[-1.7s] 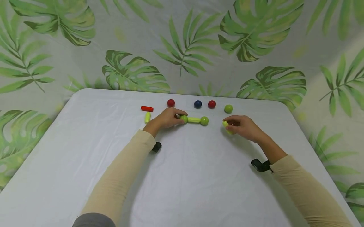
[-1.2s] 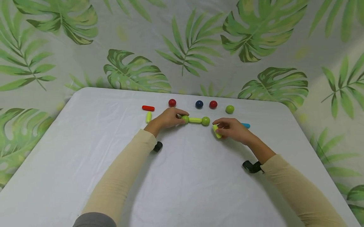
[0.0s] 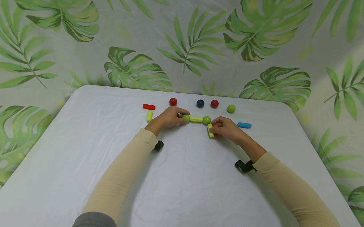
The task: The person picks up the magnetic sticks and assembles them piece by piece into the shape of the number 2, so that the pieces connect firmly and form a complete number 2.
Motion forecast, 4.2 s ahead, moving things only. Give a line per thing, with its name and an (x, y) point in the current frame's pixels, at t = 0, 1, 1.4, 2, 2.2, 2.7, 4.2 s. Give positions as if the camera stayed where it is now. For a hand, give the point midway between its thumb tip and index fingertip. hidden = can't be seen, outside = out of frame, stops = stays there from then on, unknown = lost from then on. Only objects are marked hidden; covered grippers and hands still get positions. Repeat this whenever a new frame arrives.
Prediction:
left hand: (190, 118) (191, 118) (200, 118) (211, 121) stops
right hand: (212, 127) (212, 125) (213, 125) (214, 126) (215, 126) (215, 126) (231, 108)

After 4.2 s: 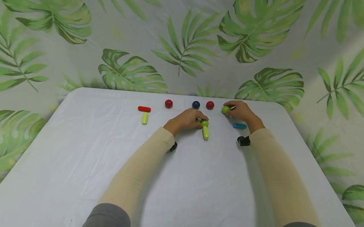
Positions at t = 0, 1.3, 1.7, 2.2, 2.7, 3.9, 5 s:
green magnetic ball: (226, 110) (222, 113) (221, 114) (222, 119) (226, 137) (213, 146) (208, 143)
right hand: (227, 109) (223, 113) (222, 114) (224, 120) (226, 137) (215, 145) (211, 141)

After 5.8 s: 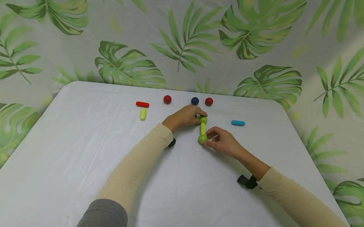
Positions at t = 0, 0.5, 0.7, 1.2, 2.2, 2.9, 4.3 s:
lime green magnetic stick: (143, 114) (143, 114) (143, 114) (143, 114) (144, 114) (146, 114) (155, 119)
left hand: (206, 119) (197, 110) (186, 109) (151, 115) (146, 115) (147, 117) (157, 120)

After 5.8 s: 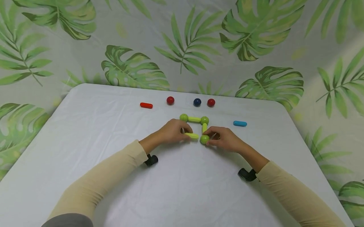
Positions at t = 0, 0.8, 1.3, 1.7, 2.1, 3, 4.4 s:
left hand: (194, 138) (194, 138) (195, 138) (195, 139) (192, 135) (171, 120) (196, 105)

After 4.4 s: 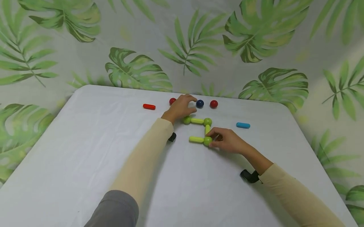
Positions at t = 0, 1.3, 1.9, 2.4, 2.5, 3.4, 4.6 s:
dark blue magnetic ball: (200, 104) (196, 106) (192, 104) (183, 115) (181, 118) (175, 128) (178, 133)
left hand: (199, 106) (201, 106) (197, 104) (189, 116) (187, 118) (180, 128) (182, 133)

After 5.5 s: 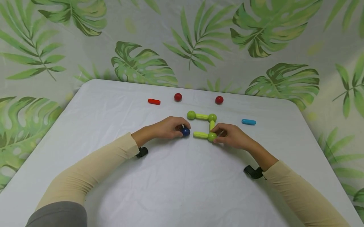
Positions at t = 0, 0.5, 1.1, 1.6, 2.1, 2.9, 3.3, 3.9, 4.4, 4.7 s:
right hand: (215, 137) (214, 137) (215, 137) (214, 137) (214, 136) (214, 136) (213, 134) (214, 132) (227, 124) (249, 118)

